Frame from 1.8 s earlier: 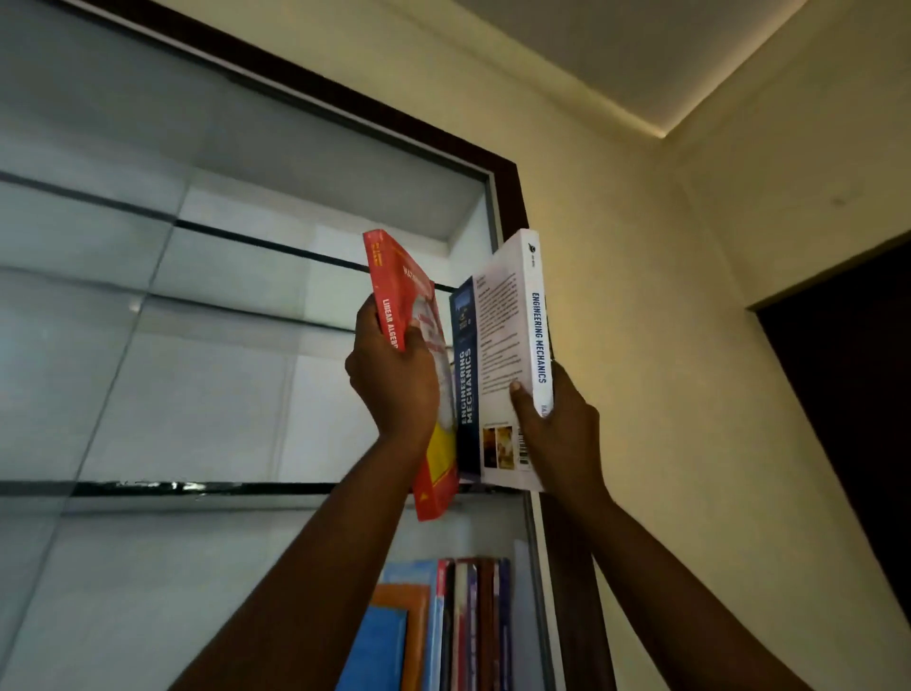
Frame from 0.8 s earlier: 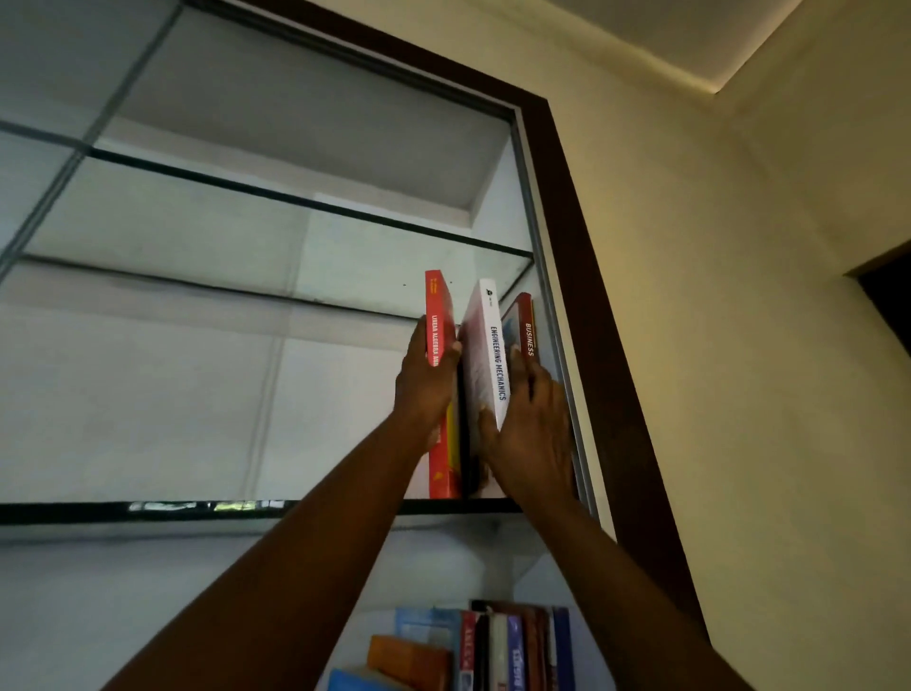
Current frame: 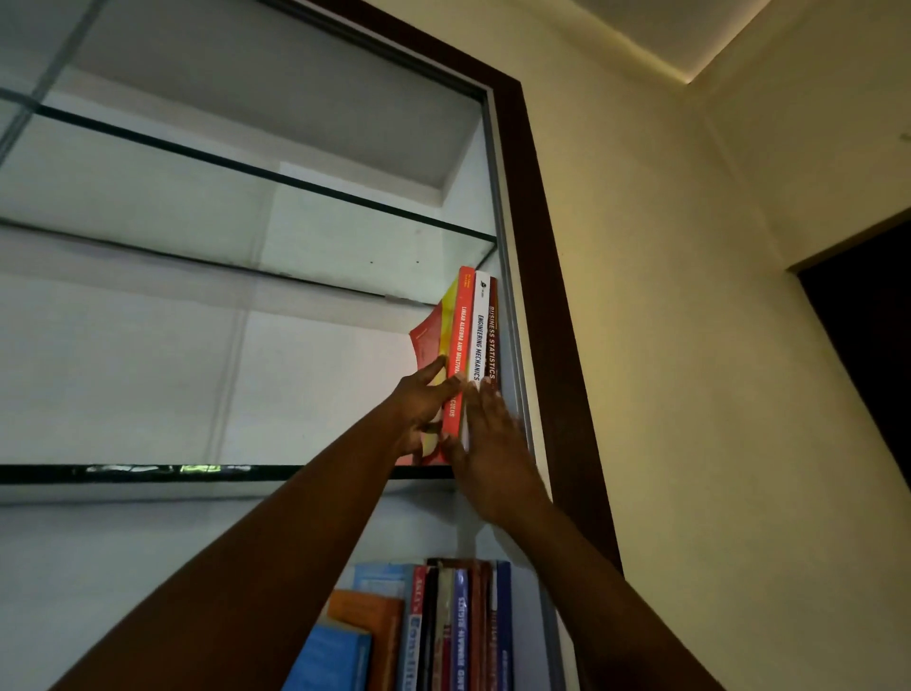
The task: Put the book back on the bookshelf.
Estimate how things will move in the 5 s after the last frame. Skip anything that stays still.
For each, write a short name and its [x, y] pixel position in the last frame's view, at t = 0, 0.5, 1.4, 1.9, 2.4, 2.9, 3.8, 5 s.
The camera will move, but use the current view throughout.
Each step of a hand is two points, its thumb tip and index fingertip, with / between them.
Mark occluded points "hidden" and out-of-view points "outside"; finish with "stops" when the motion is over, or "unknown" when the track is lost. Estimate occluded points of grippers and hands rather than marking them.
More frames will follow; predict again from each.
right hand: [440, 421]/[466, 377] [463, 454]/[460, 409] unknown

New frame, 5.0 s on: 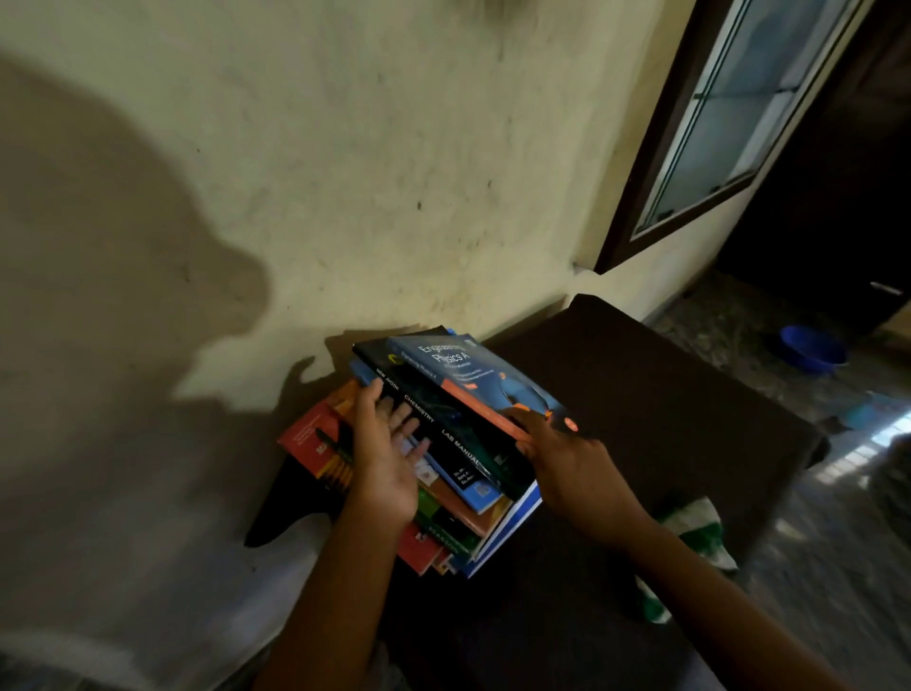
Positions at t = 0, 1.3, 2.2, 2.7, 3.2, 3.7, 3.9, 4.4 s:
dark blue and orange Engineering Physics book: [484, 382] outside outside outside outside outside outside outside
green Chemistry lab manual: [434, 420] outside outside outside outside outside outside outside
left hand: [382, 381]/[410, 385] outside outside outside outside outside outside outside
right hand: [515, 433]/[498, 392] outside outside outside outside outside outside outside

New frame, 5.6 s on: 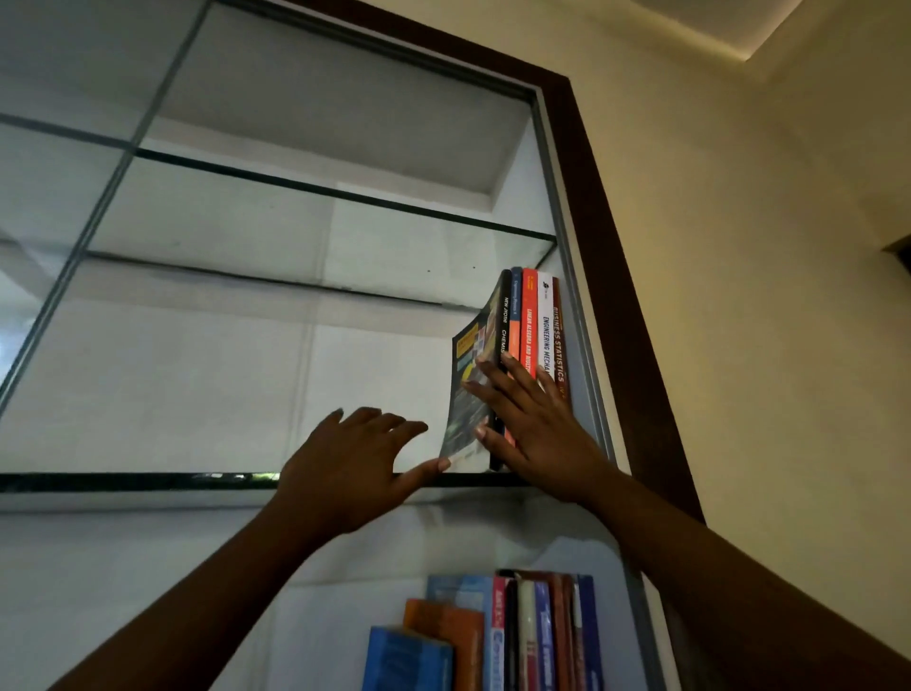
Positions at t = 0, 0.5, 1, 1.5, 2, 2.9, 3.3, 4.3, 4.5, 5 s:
left hand: [445, 468]/[437, 412] outside unknown
right hand: [473, 428]/[462, 375] outside unknown

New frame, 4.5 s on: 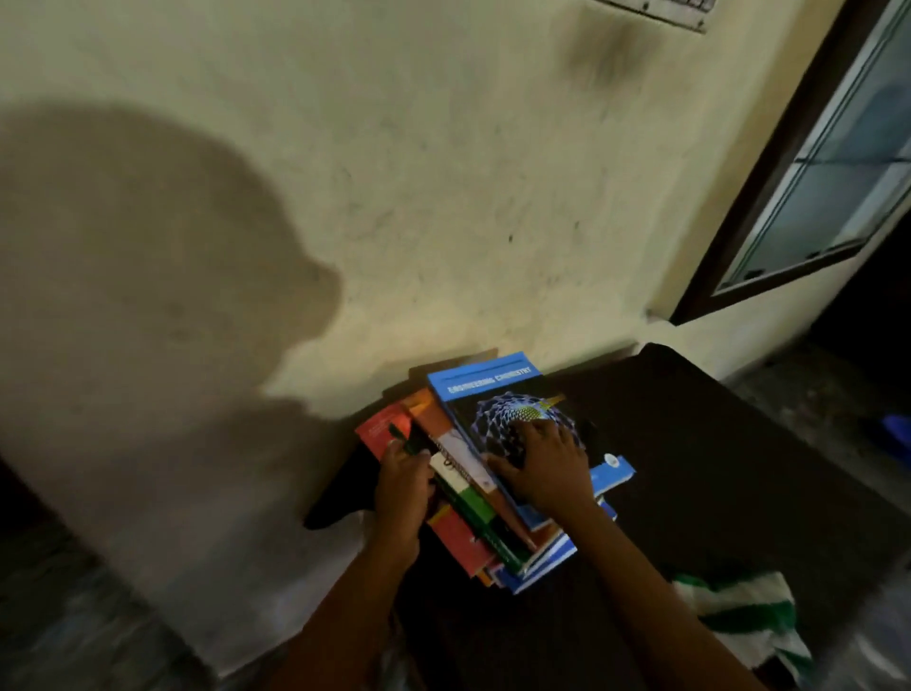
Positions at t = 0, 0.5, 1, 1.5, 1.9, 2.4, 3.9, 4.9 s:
bright blue Engineering Chemistry book: [524, 427] [527, 424] [620, 388] outside outside outside outside outside
brown Applied Costing book: [467, 459] [474, 438] [551, 393] [880, 614] outside outside outside outside
left hand: [425, 453]/[424, 438] [440, 401]/[445, 403] [555, 374]/[544, 324] outside outside outside outside outside
right hand: [485, 456]/[515, 423] [496, 438]/[514, 413] [615, 407]/[629, 379] outside outside outside outside outside

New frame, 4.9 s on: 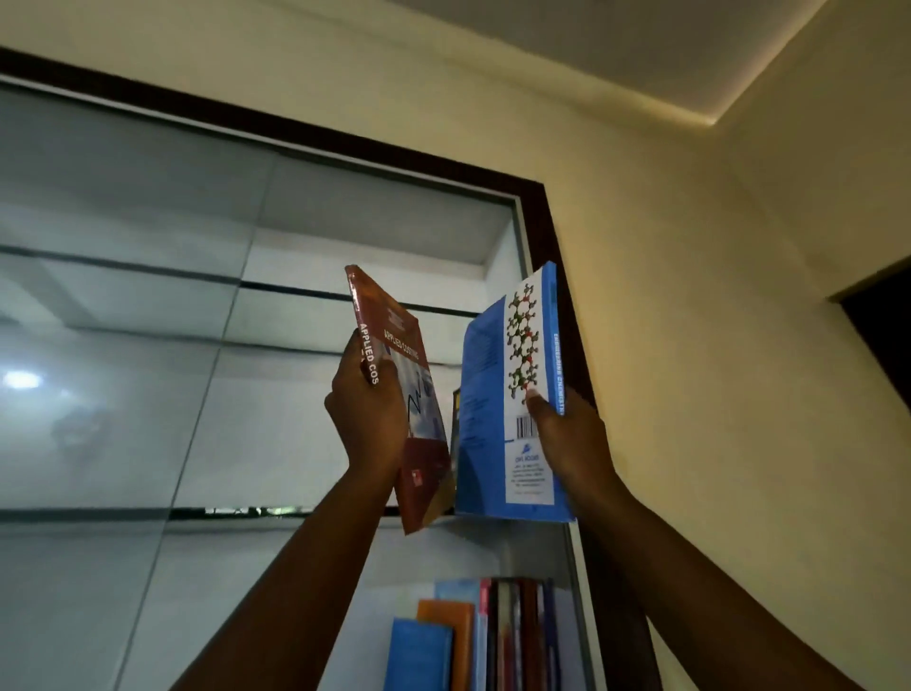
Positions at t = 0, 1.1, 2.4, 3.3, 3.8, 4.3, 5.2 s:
bright blue Engineering Chemistry book: [512, 399] [465, 411] [456, 409] hidden hidden hidden hidden
brown Applied Costing book: [406, 396] [414, 424] [474, 425] hidden hidden hidden hidden
left hand: [380, 352]/[377, 333] [398, 385]/[404, 385] [476, 452]/[466, 434] unknown
right hand: [526, 388]/[530, 378] [449, 428]/[483, 389] [481, 481]/[476, 446] unknown

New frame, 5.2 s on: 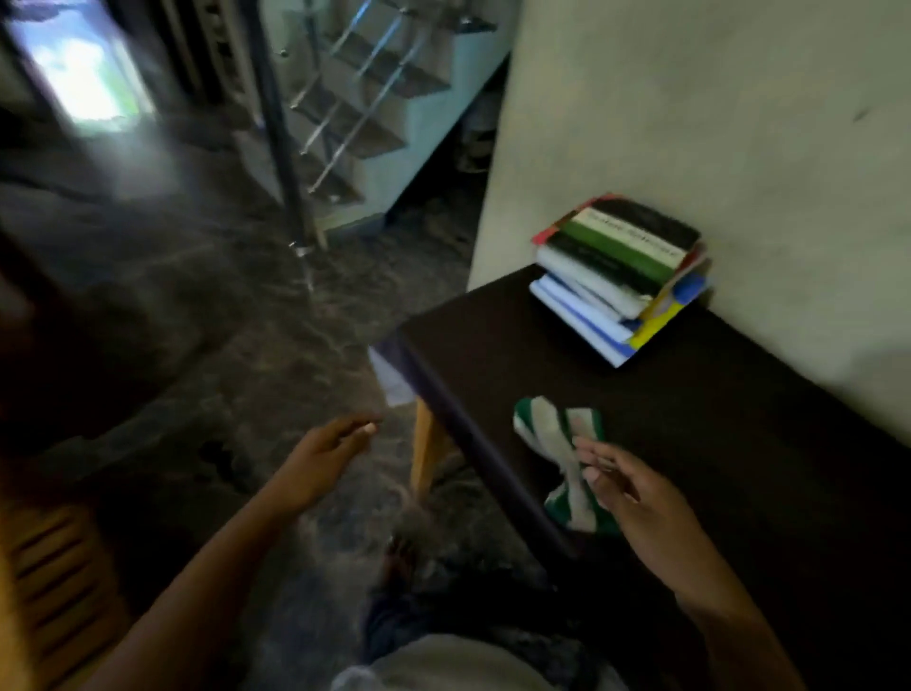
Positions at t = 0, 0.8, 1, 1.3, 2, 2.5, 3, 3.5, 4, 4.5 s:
green and black System Software book: [623, 245] [622, 244] [619, 245] [627, 258] [698, 251] outside hidden hidden hidden hidden
red Managerial Economics book: [552, 232] [552, 232] [576, 218] [589, 226] [648, 213] outside hidden hidden hidden hidden
left hand: [375, 415]/[392, 404] [528, 218]/[539, 219] [559, 212]/[567, 216] [574, 223]/[581, 226] [615, 200]/[649, 175] outside unknown
right hand: [579, 455]/[564, 429] [554, 226]/[596, 210] [557, 231]/[606, 224] [577, 243]/[617, 225] [676, 202]/[733, 216] unknown

